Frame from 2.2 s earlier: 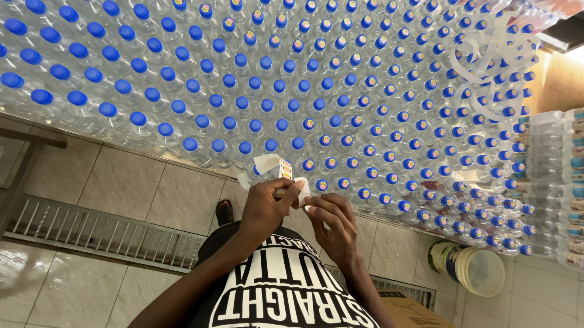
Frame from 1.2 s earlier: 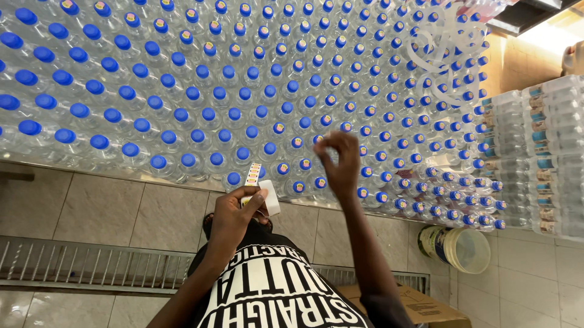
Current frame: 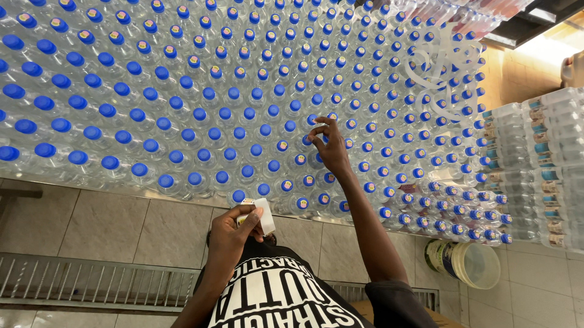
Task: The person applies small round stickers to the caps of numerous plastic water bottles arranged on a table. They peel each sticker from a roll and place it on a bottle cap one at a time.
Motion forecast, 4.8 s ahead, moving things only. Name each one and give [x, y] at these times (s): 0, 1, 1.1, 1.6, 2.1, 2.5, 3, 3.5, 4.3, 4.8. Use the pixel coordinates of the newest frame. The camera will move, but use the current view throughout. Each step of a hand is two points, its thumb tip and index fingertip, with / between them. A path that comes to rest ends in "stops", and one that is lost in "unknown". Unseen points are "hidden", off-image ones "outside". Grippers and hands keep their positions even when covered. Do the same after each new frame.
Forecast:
sticker roll with white backing strip: [253, 216] [250, 216] [251, 215] [251, 212] [248, 212] [248, 213] [251, 216] [241, 207] [250, 204] [258, 203]
left hand: [260, 210]/[264, 213] [256, 212]/[261, 213] [257, 211]/[262, 212] [259, 208]/[262, 211] [258, 207]/[261, 210] [257, 209]/[262, 211] [260, 213]/[264, 216] [246, 200]/[250, 203] [266, 205]/[264, 208] [276, 207]/[272, 204]
right hand: [311, 137]/[317, 121] [318, 116]/[315, 116] [318, 117]/[315, 118] [311, 117]/[313, 117] [310, 117]/[317, 108] [318, 109]/[315, 115] [309, 133]/[309, 130] [265, 239]/[260, 224] [284, 219]/[269, 216] [280, 215]/[280, 219]

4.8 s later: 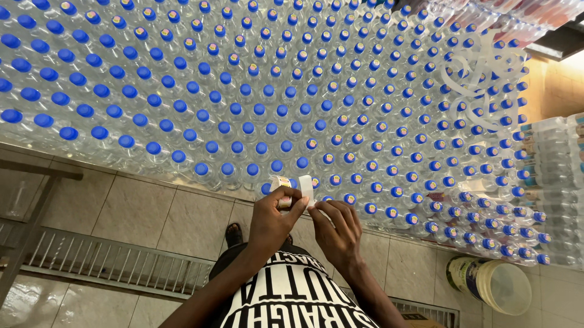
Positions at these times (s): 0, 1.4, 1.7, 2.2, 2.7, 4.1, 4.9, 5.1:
sticker roll with white backing strip: [291, 194] [288, 197] [292, 198] [294, 197] [295, 197] [304, 195] [295, 191] [297, 194]
small round sticker: hidden [313, 213] [310, 216] [317, 216] [312, 219] [321, 219] [323, 217] [323, 206]
left hand: [307, 199]/[304, 197] [301, 200]/[302, 208] [307, 201]/[304, 200] [308, 200]/[307, 198] [311, 200]/[308, 198] [317, 202]/[316, 206] [306, 190]/[308, 196] [308, 190]/[309, 195]
right hand: [312, 207]/[311, 211] [307, 215]/[314, 217] [311, 217]/[309, 221] [312, 215]/[315, 218] [313, 222]/[310, 224] [318, 217]/[317, 216] [323, 223]/[342, 207] [317, 224]/[346, 200]

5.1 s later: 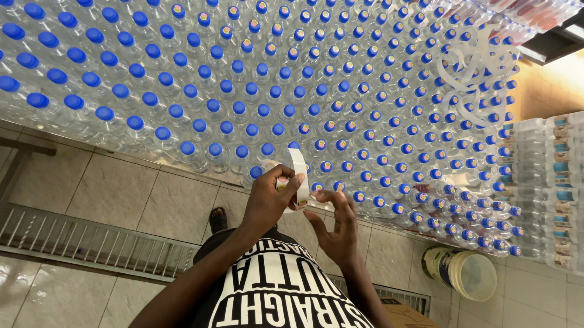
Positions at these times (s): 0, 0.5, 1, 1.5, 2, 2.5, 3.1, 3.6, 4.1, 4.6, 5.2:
sticker roll with white backing strip: [288, 179] [291, 183] [294, 184] [280, 188] [244, 202] [241, 190] [241, 181] [234, 178] [234, 178] [234, 175] [231, 179]
small round sticker: [315, 193] [338, 203] [337, 205] [414, 142] [380, 56] [372, 51] [375, 50] [350, 57] [346, 61] [343, 61] [342, 62]
small round sticker: hidden hidden [319, 196] [373, 172] [356, 82] [351, 81] [349, 77] hidden hidden hidden hidden
left hand: [300, 176]/[300, 181] [303, 177]/[302, 184] [308, 181]/[305, 186] [291, 184]/[289, 190] [249, 200]/[250, 208] [249, 187]/[249, 193] [248, 180]/[247, 188] [243, 176]/[244, 183] [242, 175]/[243, 183] [242, 173]/[244, 180] [239, 177]/[240, 184]
right hand: [307, 210]/[338, 187] [305, 205]/[333, 203] [310, 206]/[330, 199] [358, 174]/[415, 143] [350, 83]/[380, 54] [346, 83]/[375, 51] [343, 79]/[377, 52] [332, 89]/[350, 56] [329, 87]/[345, 58] [321, 87]/[342, 57] [323, 83]/[341, 58]

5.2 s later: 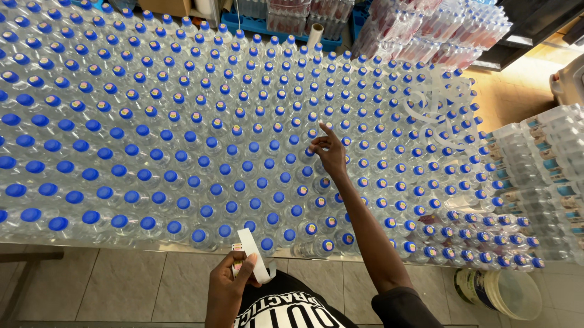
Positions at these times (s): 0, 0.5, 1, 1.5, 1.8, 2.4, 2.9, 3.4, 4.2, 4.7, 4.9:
sticker roll with white backing strip: [245, 260] [259, 262] [260, 267] [257, 268] [255, 270] [259, 266] [289, 283] [293, 291] [240, 287] [247, 284] [254, 278]
small round sticker: [322, 126] [312, 169] [308, 172] stops
left hand: [253, 257]/[255, 262] [266, 260]/[267, 265] [267, 265]/[267, 267] [265, 264]/[264, 268] [264, 265]/[264, 272] [268, 255]/[268, 267] [298, 277]/[298, 290] [310, 287]/[306, 286] [256, 288]/[253, 287] [264, 282]/[261, 281] [272, 278]/[268, 282]
right hand: [310, 146]/[321, 123] [318, 175]/[313, 170] [318, 174]/[311, 171] [305, 171]/[312, 169] [304, 170]/[306, 169] [307, 216]/[301, 216] [308, 299]/[307, 271] [320, 304]/[317, 298] [267, 313]/[264, 312] [274, 307]/[268, 306] [280, 306]/[276, 306]

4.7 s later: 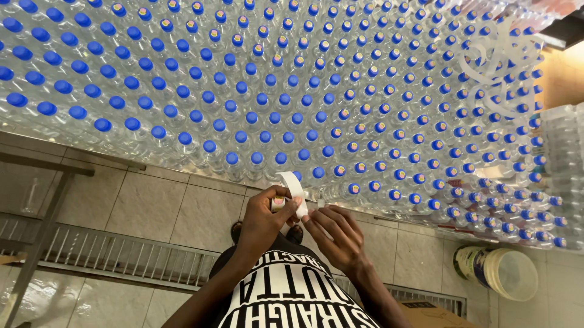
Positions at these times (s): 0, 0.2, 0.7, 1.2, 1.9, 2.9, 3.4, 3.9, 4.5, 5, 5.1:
sticker roll with white backing strip: [285, 199] [292, 195] [307, 190] [312, 189] [316, 192] [312, 188] [312, 193] [312, 192] [313, 188] stops
small round sticker: hidden hidden hidden [339, 204] [339, 203] [337, 203] [367, 204] [357, 213] [389, 189] [376, 202] [378, 200]
left hand: [300, 199]/[297, 200] [308, 198]/[303, 202] [323, 189]/[320, 195] [327, 184]/[322, 197] [331, 195]/[328, 199] [322, 183]/[319, 189] [330, 193]/[324, 192] [333, 194]/[324, 188] [327, 182]/[333, 181] [333, 192]/[330, 172] [334, 192]/[331, 173]
right hand: [309, 221]/[305, 218] [315, 222]/[312, 220] [331, 212]/[332, 211] [335, 217]/[346, 207] [340, 211]/[344, 209] [340, 218]/[375, 195] [338, 208]/[371, 206] [336, 213]/[353, 216] [345, 215]/[390, 187] [341, 208]/[375, 201] [343, 206]/[377, 202]

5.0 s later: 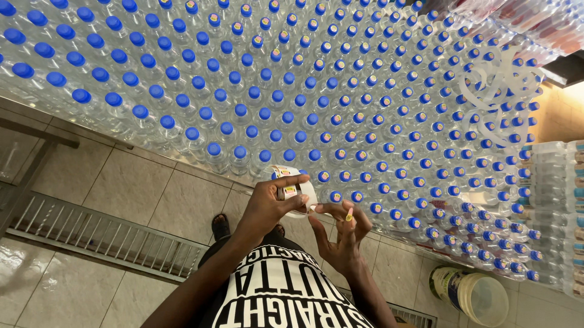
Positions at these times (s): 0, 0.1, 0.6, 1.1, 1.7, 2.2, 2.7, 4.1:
sticker roll with white backing strip: [290, 190] [291, 191] [292, 191] [295, 192] [299, 195] [275, 193] [227, 200] [231, 194]
small round sticker: [349, 215] [353, 213] [347, 205] [350, 211] [345, 214] [372, 169] [331, 145] [330, 146]
small round sticker: hidden hidden hidden hidden [318, 210] [342, 195] [315, 172] [304, 172]
left hand: [309, 198]/[309, 177] [309, 199]/[311, 178] [309, 197]/[311, 177] [311, 199]/[311, 179] [315, 207]/[315, 187] [289, 197]/[287, 178] [242, 207]/[239, 185] [245, 201]/[246, 180]
right hand: [315, 216]/[347, 214] [317, 214]/[349, 215] [315, 212]/[349, 204] [319, 214]/[351, 213] [319, 215]/[342, 210] [333, 202]/[384, 171] [306, 177]/[334, 143] [308, 165]/[328, 147]

